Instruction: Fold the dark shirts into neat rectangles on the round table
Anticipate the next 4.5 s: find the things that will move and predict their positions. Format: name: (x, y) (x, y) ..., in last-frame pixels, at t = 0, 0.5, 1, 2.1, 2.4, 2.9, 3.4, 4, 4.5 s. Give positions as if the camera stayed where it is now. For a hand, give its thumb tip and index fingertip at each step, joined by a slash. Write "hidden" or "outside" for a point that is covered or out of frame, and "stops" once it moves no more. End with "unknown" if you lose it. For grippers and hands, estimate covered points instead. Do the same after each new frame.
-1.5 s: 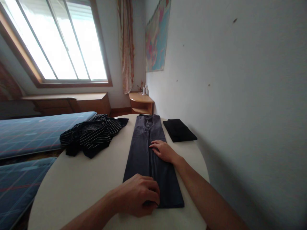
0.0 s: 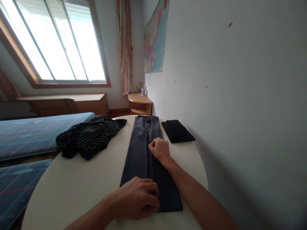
dark blue-gray polo shirt: (147, 153) (147, 152) (147, 152) (146, 152) (146, 153) (147, 152) (147, 152) (147, 149) (147, 143)
left hand: (157, 210)/(156, 210) (157, 208)/(157, 208) (155, 209)/(156, 209) (153, 229)/(166, 191) (142, 210)/(154, 201) (151, 202)/(154, 204) (150, 227)/(161, 194) (153, 209)/(163, 181) (141, 189)/(151, 179)
right hand: (152, 143)/(153, 146) (156, 140)/(156, 144) (151, 142)/(152, 146) (151, 149)/(154, 140) (154, 148)/(155, 141) (158, 146)/(158, 141) (158, 146)/(160, 142) unknown

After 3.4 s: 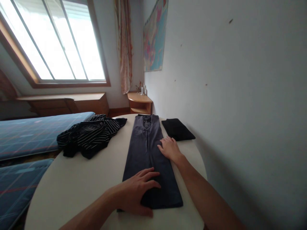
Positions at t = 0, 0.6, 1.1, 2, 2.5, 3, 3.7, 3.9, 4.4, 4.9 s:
dark blue-gray polo shirt: (147, 150) (147, 147) (147, 142) (147, 145) (147, 144) (147, 144) (146, 146) (146, 145) stops
left hand: (151, 223)/(161, 191) (154, 206)/(164, 178) (142, 186)/(151, 176) (136, 185)/(140, 185) (139, 184)/(142, 177) (128, 164)/(135, 163) (130, 159)/(136, 158) (130, 152)/(135, 150) (132, 152)/(135, 150) (131, 148)/(134, 145)

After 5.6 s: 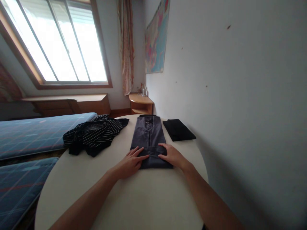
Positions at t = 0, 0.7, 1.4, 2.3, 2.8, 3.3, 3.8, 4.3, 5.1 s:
dark blue-gray polo shirt: (149, 143) (150, 154) (147, 162) (147, 162) (146, 161) (147, 171) (146, 176) stops
left hand: (140, 163)/(149, 156) (141, 166)/(145, 160) (135, 174)/(132, 169) (134, 162)/(136, 158) (132, 151)/(134, 150) (134, 161)/(133, 159) (132, 165)/(132, 163) (132, 170)/(130, 170) (131, 158)/(130, 155)
right hand: (159, 156)/(158, 144) (156, 163)/(159, 159) (157, 173)/(160, 167) (156, 160)/(153, 153) (157, 149)/(154, 144) (155, 158)/(152, 151) (151, 162)/(151, 161) (153, 168)/(153, 164) (153, 155)/(152, 152)

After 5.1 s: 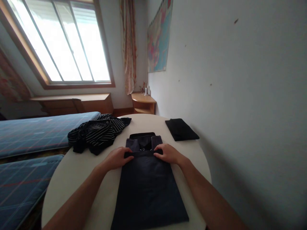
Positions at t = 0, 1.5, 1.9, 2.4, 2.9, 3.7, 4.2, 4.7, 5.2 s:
dark blue-gray polo shirt: (147, 178) (148, 184) (147, 182) (148, 180) (147, 176) (147, 177) (145, 173) (146, 166) (149, 164)
left hand: (133, 157)/(132, 154) (132, 159)/(133, 157) (129, 147)/(131, 146) (130, 144)/(130, 141) (127, 140)/(127, 137) (143, 155)/(144, 147) (144, 170)/(154, 161) (155, 185)/(162, 169) (160, 192)/(169, 174)
right hand: (155, 155)/(154, 152) (158, 156)/(157, 154) (160, 146)/(159, 144) (159, 142)/(158, 139) (159, 138)/(159, 135) (148, 148)/(145, 143) (162, 145)/(164, 144) (150, 149)/(151, 142) (155, 145)/(156, 140)

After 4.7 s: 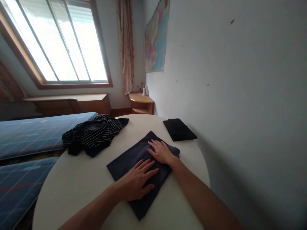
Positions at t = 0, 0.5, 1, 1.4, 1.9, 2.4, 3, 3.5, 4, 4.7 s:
dark blue-gray polo shirt: (143, 167) (147, 165) (146, 164) (147, 164) (148, 164) (148, 163) (147, 164) (150, 163) (139, 168) (136, 170)
left hand: (153, 187)/(160, 170) (157, 194)/(166, 175) (152, 172)/(154, 157) (150, 174)/(154, 155) (152, 174)/(152, 153) (152, 171)/(151, 153) (155, 181)/(157, 163) (138, 160)/(141, 154) (119, 143)/(120, 144) (121, 147)/(120, 145)
right hand: (148, 150)/(148, 142) (153, 146)/(153, 140) (161, 144)/(165, 138) (167, 144)/(171, 146) (166, 144)/(163, 139) (166, 144)/(163, 140) (167, 144)/(163, 140) (166, 137)/(163, 133) (138, 138)/(136, 138) (119, 172)/(117, 162)

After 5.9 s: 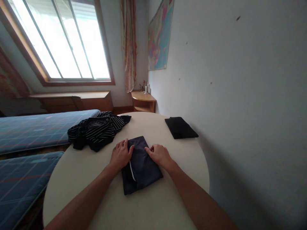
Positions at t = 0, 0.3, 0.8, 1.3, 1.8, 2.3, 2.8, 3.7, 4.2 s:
dark blue-gray polo shirt: (141, 164) (141, 164) (155, 154) (159, 153) (169, 130) (177, 120) (181, 125) stops
left hand: (132, 146)/(127, 139) (134, 145)/(130, 138) (147, 157)/(146, 146) (149, 160)/(149, 147) (144, 156)/(142, 146) (144, 156)/(142, 146) (144, 156)/(142, 146) (116, 138)/(113, 131) (114, 136)/(112, 129)
right hand: (146, 147)/(151, 152) (147, 148)/(151, 150) (159, 141)/(162, 140) (161, 139)/(165, 139) (168, 120)/(171, 118) (176, 110)/(180, 108) (184, 121)/(186, 120) (155, 136)/(156, 134) (156, 140)/(156, 138)

